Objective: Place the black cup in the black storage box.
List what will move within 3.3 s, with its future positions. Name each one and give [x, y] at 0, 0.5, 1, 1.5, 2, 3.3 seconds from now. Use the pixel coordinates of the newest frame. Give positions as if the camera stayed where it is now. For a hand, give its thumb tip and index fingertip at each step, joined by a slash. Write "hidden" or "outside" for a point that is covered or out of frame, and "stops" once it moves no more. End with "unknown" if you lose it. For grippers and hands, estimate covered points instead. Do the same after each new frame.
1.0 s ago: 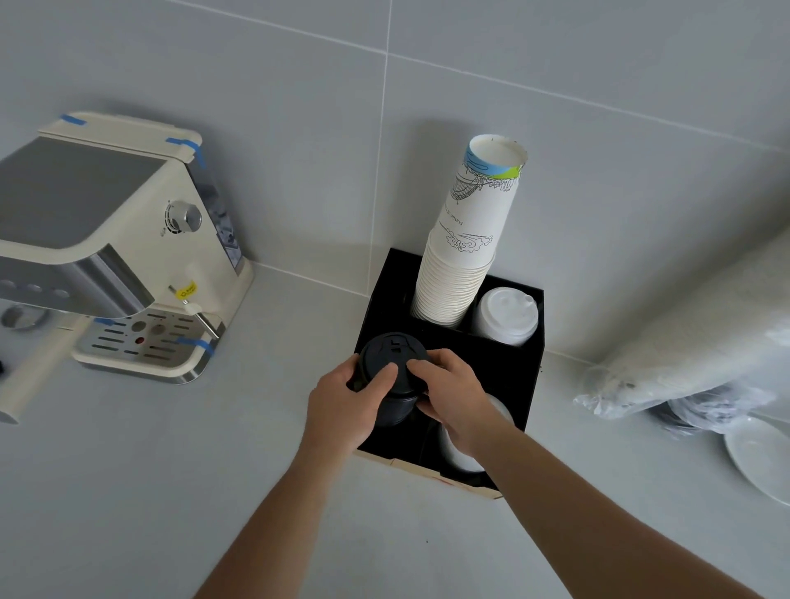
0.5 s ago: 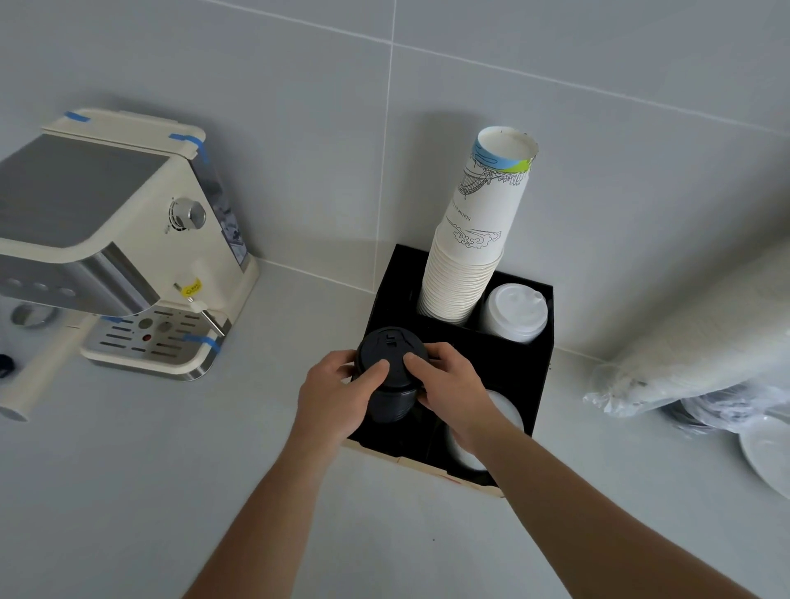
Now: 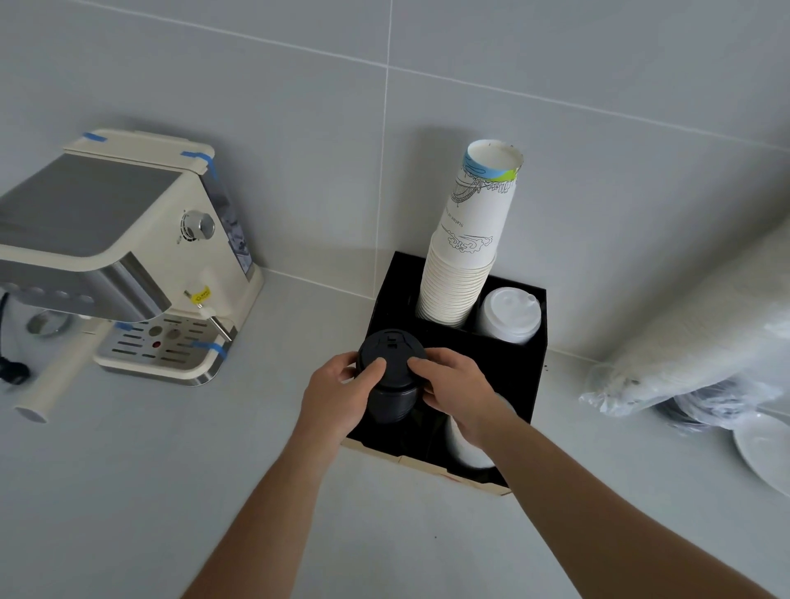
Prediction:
left hand: [385, 358]/[379, 355] [381, 412]/[377, 419] [476, 440]/[472, 448] [480, 424]/[473, 417] [488, 430]/[445, 400] [510, 337]/[500, 303]
right hand: [407, 361]/[405, 357] [493, 377]/[494, 360] [515, 432]/[514, 417] [523, 431]/[532, 412] [534, 414]/[544, 412] [522, 324]/[528, 292]

